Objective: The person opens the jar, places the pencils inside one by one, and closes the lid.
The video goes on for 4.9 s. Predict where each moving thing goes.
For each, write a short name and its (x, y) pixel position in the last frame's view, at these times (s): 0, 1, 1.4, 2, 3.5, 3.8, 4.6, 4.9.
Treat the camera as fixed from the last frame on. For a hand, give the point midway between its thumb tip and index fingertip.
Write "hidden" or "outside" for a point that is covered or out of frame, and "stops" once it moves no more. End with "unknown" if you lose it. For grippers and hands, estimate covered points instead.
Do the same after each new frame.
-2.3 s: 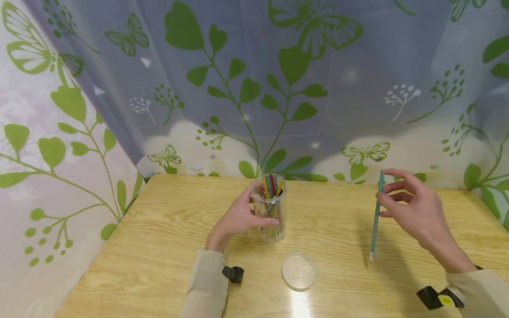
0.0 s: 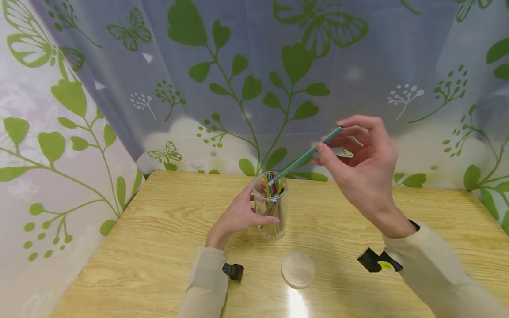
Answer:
teal pencil: (305, 156) (269, 182) hidden hidden hidden hidden hidden hidden
round clear plastic lid: (298, 269) (298, 269) (298, 269) (298, 269) (298, 269) (298, 269) (299, 268) (307, 244)
right hand: (324, 140) (275, 168) (262, 181) (265, 188) (315, 224) (306, 256) (294, 268) (302, 246)

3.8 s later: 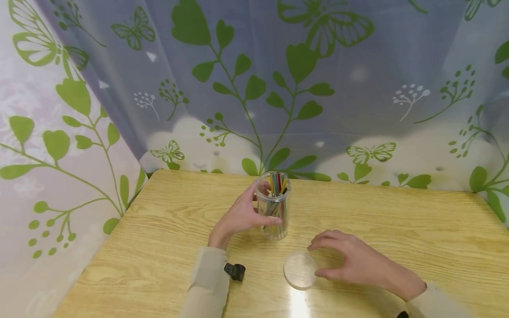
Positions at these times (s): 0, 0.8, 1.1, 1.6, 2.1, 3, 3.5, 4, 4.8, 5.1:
round clear plastic lid: (301, 269) (301, 269) (310, 244) (318, 200) (288, 183) (273, 183) stops
right hand: (309, 256) (297, 269) (305, 247) (313, 202) (285, 186) (272, 188) (274, 190) (278, 194) stops

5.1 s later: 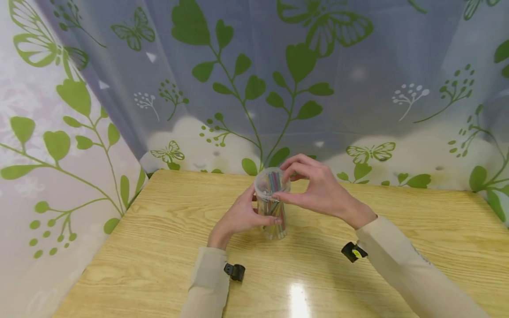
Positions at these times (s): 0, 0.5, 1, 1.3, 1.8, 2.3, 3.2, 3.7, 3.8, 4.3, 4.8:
right hand: (280, 192) (279, 192) (277, 191) (277, 191) (278, 192) (275, 193) (273, 191) (270, 190) (269, 189) (276, 187) (274, 188)

